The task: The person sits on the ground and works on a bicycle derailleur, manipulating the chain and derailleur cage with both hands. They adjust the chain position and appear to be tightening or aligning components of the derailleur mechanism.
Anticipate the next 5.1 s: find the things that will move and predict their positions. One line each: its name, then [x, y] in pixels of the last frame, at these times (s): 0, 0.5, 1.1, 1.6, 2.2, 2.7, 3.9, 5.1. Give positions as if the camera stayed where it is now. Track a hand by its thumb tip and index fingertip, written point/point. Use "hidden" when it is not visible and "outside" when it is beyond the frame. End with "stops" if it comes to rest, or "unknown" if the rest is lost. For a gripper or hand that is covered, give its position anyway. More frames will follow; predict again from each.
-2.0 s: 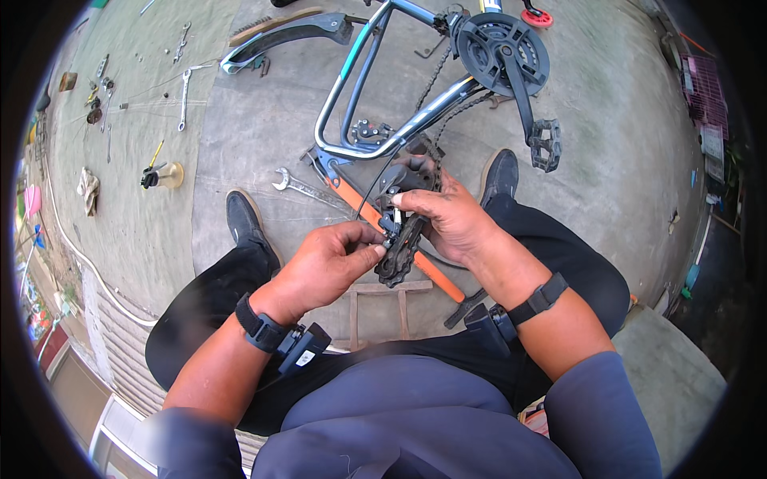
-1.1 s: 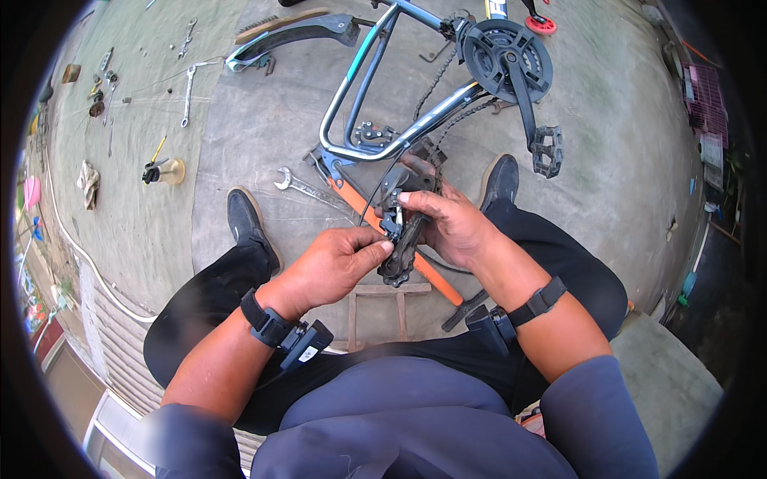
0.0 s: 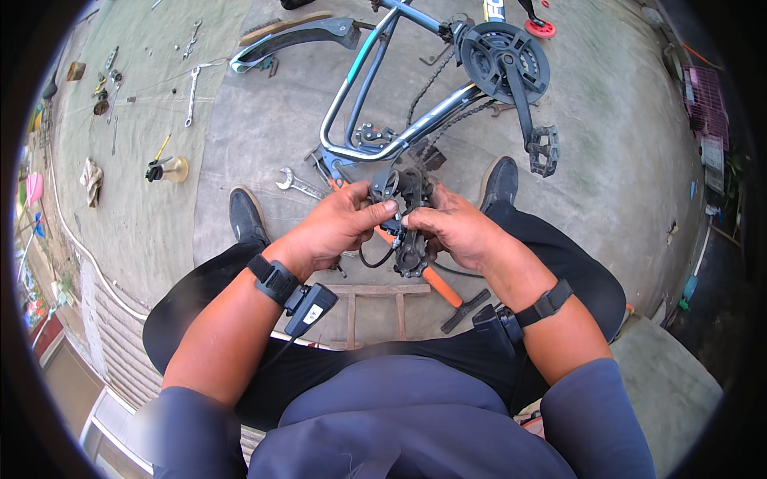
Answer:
black rear derailleur: [405, 210] [407, 208] [401, 218] [372, 206] [381, 206] [387, 209] [394, 198] [390, 194]
bicycle chain: [427, 146] [432, 143] [434, 142] [459, 169] [444, 165] [417, 174] [423, 167] [419, 162]
black shift cable: [368, 263] [370, 263] [361, 261] [348, 250] [356, 253] [361, 256] [364, 209] [347, 204]
left hand: [393, 203]/[395, 205] [376, 196]/[385, 197] [385, 171]/[390, 198] [363, 161]/[361, 190] [366, 170]/[355, 194] [376, 174]/[359, 196] [387, 241]/[380, 240] [377, 234]/[365, 233]
right hand: [408, 217]/[397, 190] [411, 213]/[401, 189] [402, 210]/[399, 203] [445, 247]/[474, 231] [444, 232]/[459, 215] [396, 215]/[386, 218] [393, 213]/[390, 211] [395, 194]/[392, 203]

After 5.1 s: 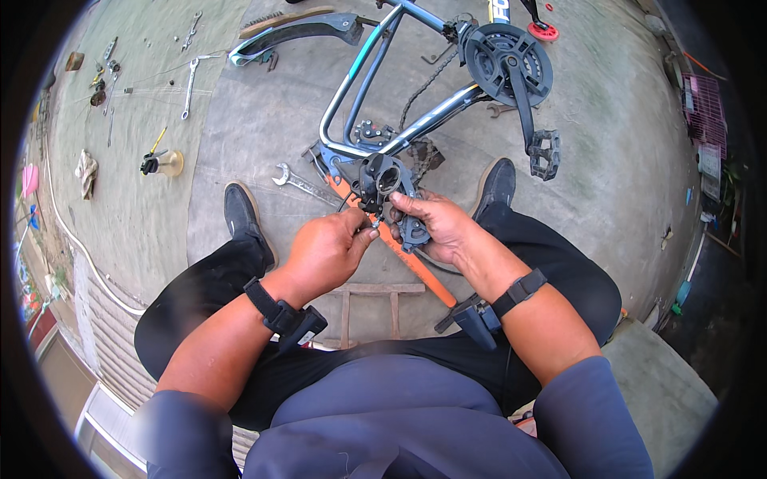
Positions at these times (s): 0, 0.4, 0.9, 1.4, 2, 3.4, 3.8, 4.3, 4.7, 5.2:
black rear derailleur: [388, 193] [383, 194] [391, 185] [387, 184] [382, 182] stops
left hand: [374, 234]/[363, 232] [372, 237]/[364, 233] [355, 227]/[346, 223] [361, 227]/[352, 228] [362, 222]/[355, 223] [360, 219]/[353, 225] [360, 212]/[361, 214] stops
right hand: [394, 193]/[391, 202] [382, 203]/[379, 209] [390, 195]/[385, 201] [383, 188]/[380, 197] [374, 199]/[369, 197] [374, 194]/[371, 193] [370, 197]/[367, 194] [366, 196]/[362, 194] [366, 196]/[362, 193] [371, 185]/[366, 194]

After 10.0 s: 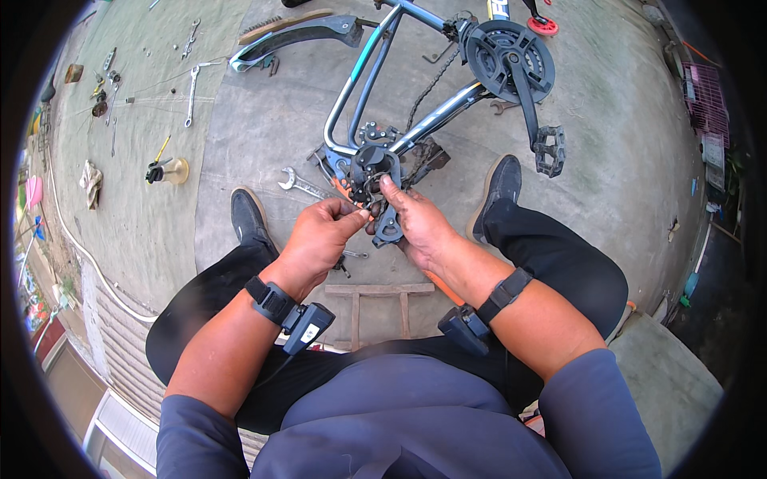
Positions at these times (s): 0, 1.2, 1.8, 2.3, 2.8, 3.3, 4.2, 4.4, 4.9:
black shift cable: [360, 208] [363, 210] [366, 210] [367, 211] [344, 231] [350, 240] stops
left hand: [368, 211]/[367, 221] [365, 217]/[356, 223] [367, 217]/[362, 224] [368, 219]/[366, 224] [355, 190]/[349, 191] [372, 189]/[365, 176] [338, 179]/[331, 190] [340, 173]/[336, 186] [341, 162]/[339, 175]
right hand: [386, 176]/[370, 193] [381, 183]/[377, 194] [373, 203]/[373, 198] [375, 203]/[372, 196] [377, 205]/[374, 197] [369, 215]/[374, 202] [370, 216]/[376, 205] [370, 217]/[374, 204] [374, 206]/[376, 200]

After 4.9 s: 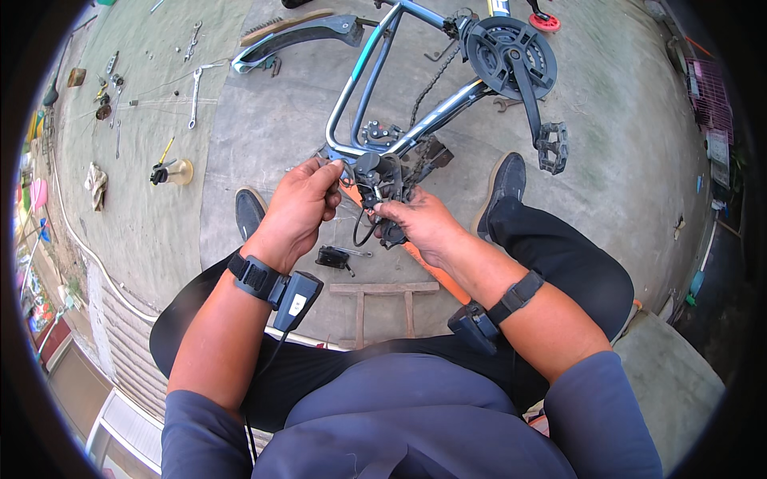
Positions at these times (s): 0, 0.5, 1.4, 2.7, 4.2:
left hand: [342, 161]/[340, 174] [350, 192]/[345, 194] [364, 222]/[355, 221] [357, 187]/[346, 190] [371, 192]/[376, 189]
right hand: [376, 205]/[378, 198] [379, 199]/[378, 199] [377, 205]/[379, 201] [378, 192]/[378, 205] [391, 208]/[393, 204]

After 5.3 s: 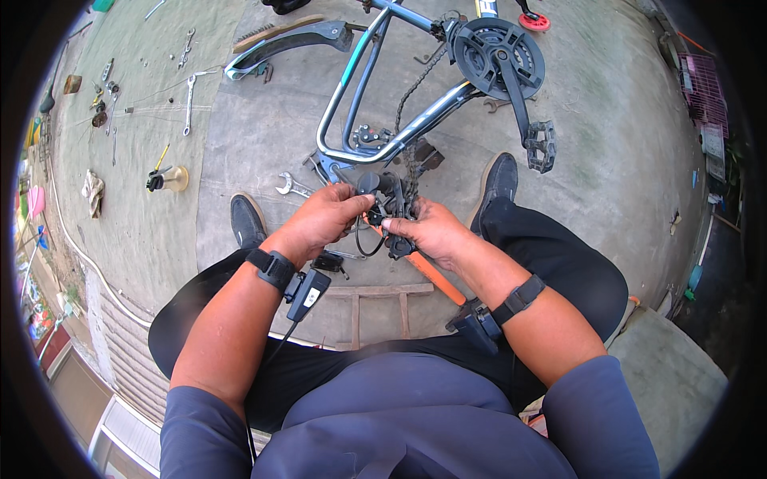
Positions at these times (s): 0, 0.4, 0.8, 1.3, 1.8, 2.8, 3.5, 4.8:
black rear derailleur: [388, 207] [384, 210] [384, 213] [381, 214] [385, 214] [404, 219] [404, 221] [405, 211]
bicycle chain: [411, 158] [407, 158] [409, 159] [407, 160] [408, 159] [436, 154] stops
black shift cable: [361, 250] [350, 249] [352, 252] [346, 250] [349, 251] [374, 253] [389, 257] [382, 256]
left hand: [369, 202]/[371, 206] [368, 197]/[369, 202] [373, 203]/[373, 205] [374, 200]/[371, 206] [375, 200]/[368, 212] [374, 197]/[371, 206] [392, 218]/[389, 209] [388, 221]/[378, 218]
right hand: [382, 221]/[384, 211] [405, 204]/[420, 209] [387, 211]/[384, 210] [382, 209]/[382, 207] [389, 203]/[396, 200] [408, 193]/[398, 194] [417, 190]/[408, 189] [394, 218]/[406, 185]

